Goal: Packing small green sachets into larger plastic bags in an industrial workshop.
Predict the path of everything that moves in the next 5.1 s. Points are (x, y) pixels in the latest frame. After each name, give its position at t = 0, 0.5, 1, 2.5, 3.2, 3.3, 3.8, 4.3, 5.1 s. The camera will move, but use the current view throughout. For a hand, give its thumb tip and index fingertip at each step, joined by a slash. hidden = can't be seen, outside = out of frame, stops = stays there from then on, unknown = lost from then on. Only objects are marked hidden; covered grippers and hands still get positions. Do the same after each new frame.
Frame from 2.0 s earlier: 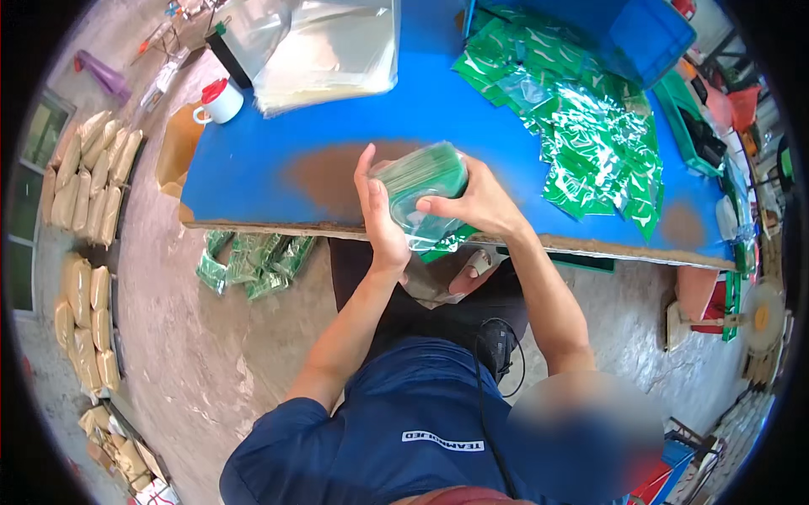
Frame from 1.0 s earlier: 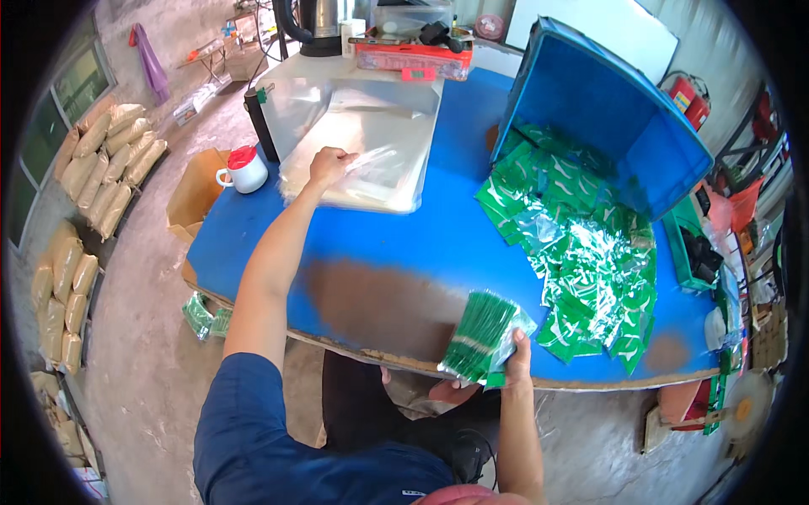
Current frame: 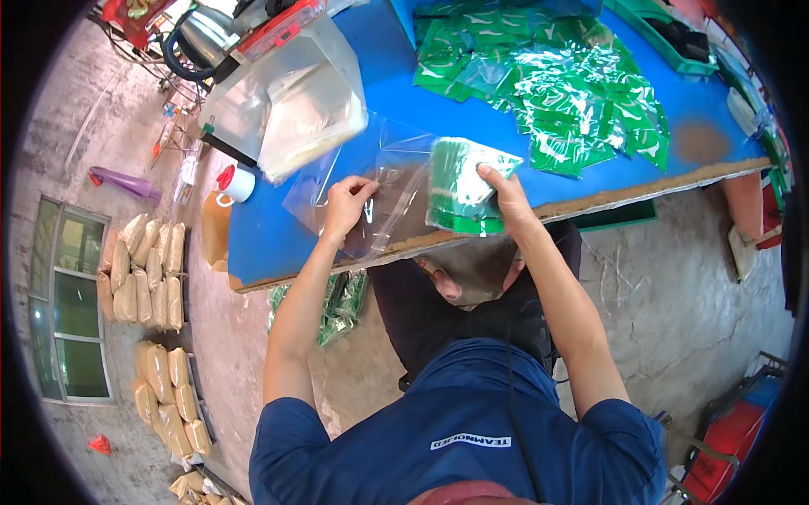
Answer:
stack of green sachets: (468, 187) (456, 187) (427, 167) (417, 220) (404, 195) (407, 194) (401, 204) (400, 183) (324, 204)
large clear plastic bag: (364, 187) (390, 170) (399, 158) (456, 219) (436, 207) (439, 207) (428, 229) (435, 211) (341, 249)
loose heap of green sachets: (584, 104) (584, 104) (584, 104) (584, 104) (584, 104) (584, 104) (584, 104) (584, 104) (549, 119)
left hand: (375, 185)/(373, 185) (392, 166)/(388, 174) (435, 176)/(427, 175) (340, 204)/(347, 194) (378, 208)/(378, 198) (374, 207)/(377, 198) (355, 221)/(363, 213) (355, 193)/(350, 178) (320, 226)/(318, 192)
right hand: (480, 165)/(473, 160) (449, 162)/(447, 171) (413, 150)/(409, 157) (415, 191)/(414, 198) (443, 160)/(401, 174) (436, 168)/(402, 187) (434, 187)/(418, 202) (456, 228)/(444, 227) (489, 119)/(524, 91)

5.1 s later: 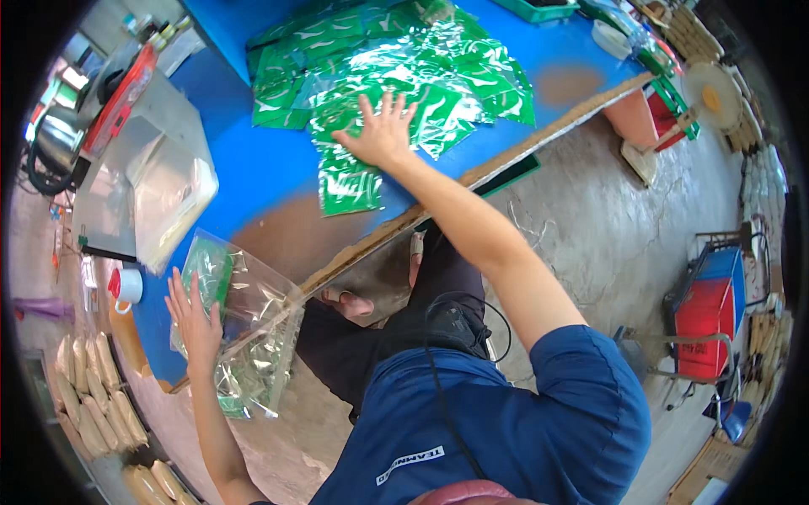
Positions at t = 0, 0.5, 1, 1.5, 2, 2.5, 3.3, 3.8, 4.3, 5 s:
stack of green sachets: (205, 284) (182, 324) stops
large clear plastic bag: (236, 322) (208, 345) stops
loose heap of green sachets: (398, 114) (415, 99) (385, 102) (355, 107) (320, 56) (327, 120) (312, 154) stops
small green sachet: hidden hidden hidden hidden hidden hidden (439, 95) (348, 231) (359, 250) hidden
left hand: (211, 304)/(196, 272) (396, 181)/(354, 120) (393, 167)/(355, 103) (387, 151)/(338, 102) (303, 66)/(360, 48) (200, 278)/(172, 267) (331, 318)/(323, 294) (362, 250)/(374, 230) (374, 273)/(379, 262) (383, 297)/(389, 284)
right hand: (335, 135)/(366, 93) (517, 63)/(550, 69) (382, 85)/(404, 93) (367, 70)/(359, 91) outside/(345, 35) (332, 129)/(335, 88) (419, 123)/(434, 111) (377, 231)/(380, 224) (373, 256)/(369, 243) (414, 136)/(422, 117)

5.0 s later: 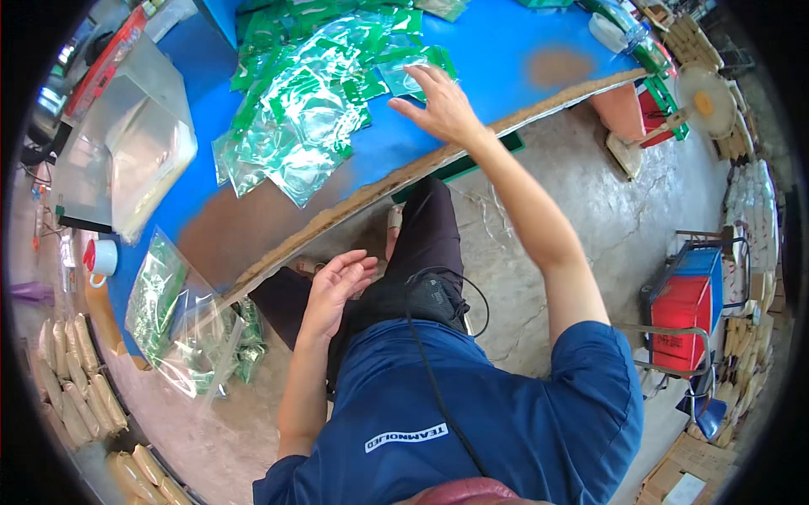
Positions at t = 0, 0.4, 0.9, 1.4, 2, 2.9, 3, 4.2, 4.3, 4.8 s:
fanned stack of green sachets: hidden (362, 192) (343, 223) (355, 196) (328, 187) (295, 241) (291, 239) (274, 268) stops
left hand: (358, 265)/(365, 253) (351, 236)/(372, 228) (358, 237)/(352, 220) (369, 221)/(372, 198) (338, 218)/(340, 204) (306, 269)/(304, 236) (301, 269)/(302, 236) (289, 292)/(283, 274) stops
right hand: (398, 102)/(407, 86) (409, 214)/(389, 202) (402, 98)/(401, 72) (395, 138)/(395, 115) (378, 157)/(363, 159) (384, 170)/(385, 180) (375, 174)/(375, 186) (293, 176)/(303, 147) (301, 215)/(301, 186) (301, 258)/(290, 232)

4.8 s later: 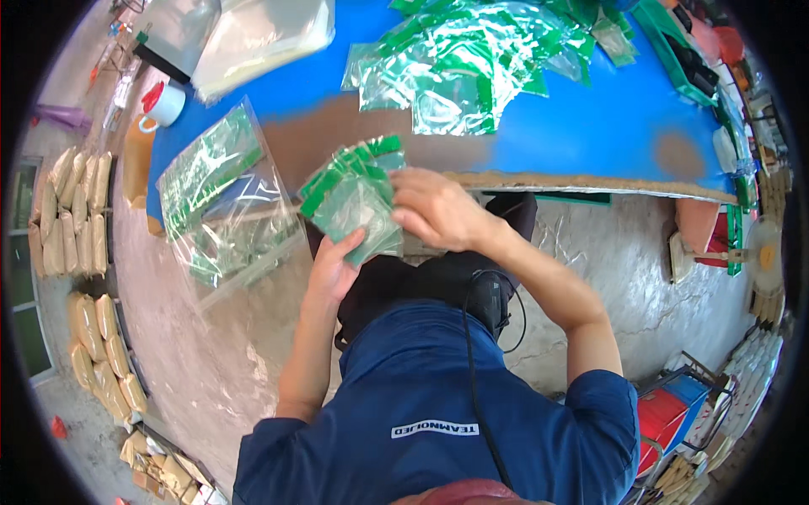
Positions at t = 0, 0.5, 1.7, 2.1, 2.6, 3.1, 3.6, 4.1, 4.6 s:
fanned stack of green sachets: (353, 199) (360, 196) (373, 197) (332, 209) (337, 210) (338, 222) (327, 220) (322, 205) (306, 215)
left hand: (355, 229)/(354, 206) (359, 227)/(363, 209) (377, 227)/(385, 208) (342, 246)/(342, 214) (347, 242)/(346, 214) (346, 260)/(352, 221) (337, 255)/(337, 223) (331, 241)/(329, 215) (317, 249)/(316, 221)
right hand: (398, 206)/(397, 174) (411, 120)/(430, 89) (439, 162)/(438, 138) (403, 175)/(419, 171) (390, 176)/(388, 151) (434, 193)/(437, 163) (399, 131)/(413, 104) (389, 153)/(389, 135) (345, 188)/(352, 184)

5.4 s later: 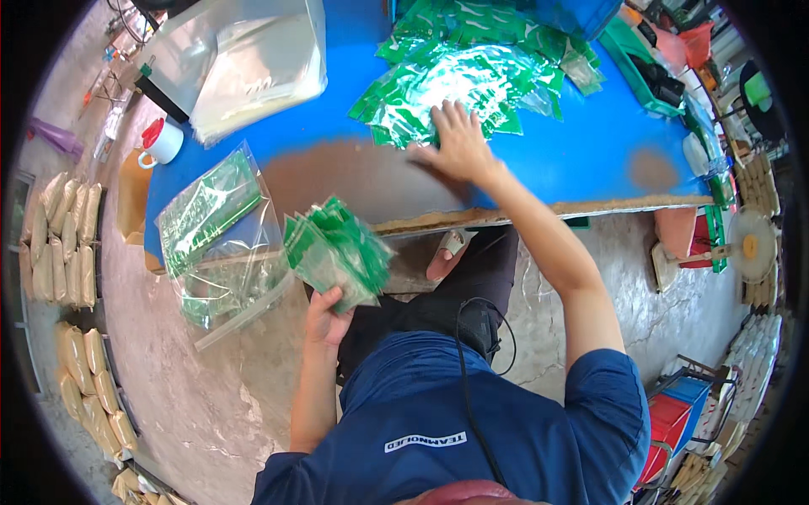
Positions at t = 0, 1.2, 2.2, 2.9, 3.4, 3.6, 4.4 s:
fanned stack of green sachets: (335, 252) (339, 247) (334, 254) (332, 241) (332, 249) (323, 262) (302, 273)
left hand: (336, 291)/(336, 262) (324, 286)/(335, 262) (331, 294)/(332, 260) (328, 279)/(333, 255) (324, 284)/(327, 257) (330, 305)/(318, 266) (296, 299)/(319, 261)
right hand: (410, 150)/(436, 109) (379, 124)/(401, 109) (402, 89)/(397, 89) (391, 159)/(398, 134) (389, 183)/(397, 134) (411, 232)/(398, 203) (403, 223)/(383, 203)

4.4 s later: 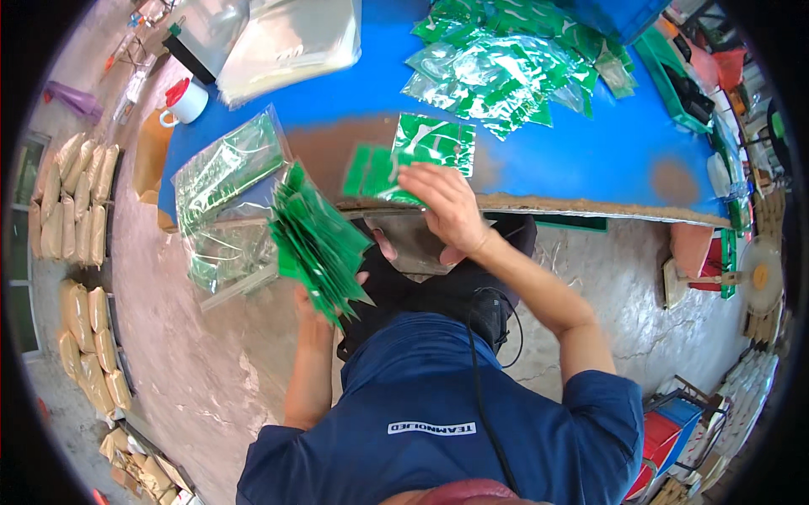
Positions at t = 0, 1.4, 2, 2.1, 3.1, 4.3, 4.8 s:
fanned stack of green sachets: (316, 244) (339, 205) (350, 211) (360, 209) (382, 141) (370, 147) (348, 162)
left hand: (307, 268)/(335, 233) (305, 244)/(328, 224) (333, 246)/(343, 228) (348, 233)/(356, 214) (384, 174)/(358, 119) (388, 188)/(380, 147) (342, 201)/(353, 154)
right hand: (421, 201)/(403, 179) (468, 255)/(465, 254) (458, 79)/(458, 70) (443, 86)/(434, 69) (391, 180)/(419, 105) (388, 192)/(403, 135) (427, 131)/(391, 172)

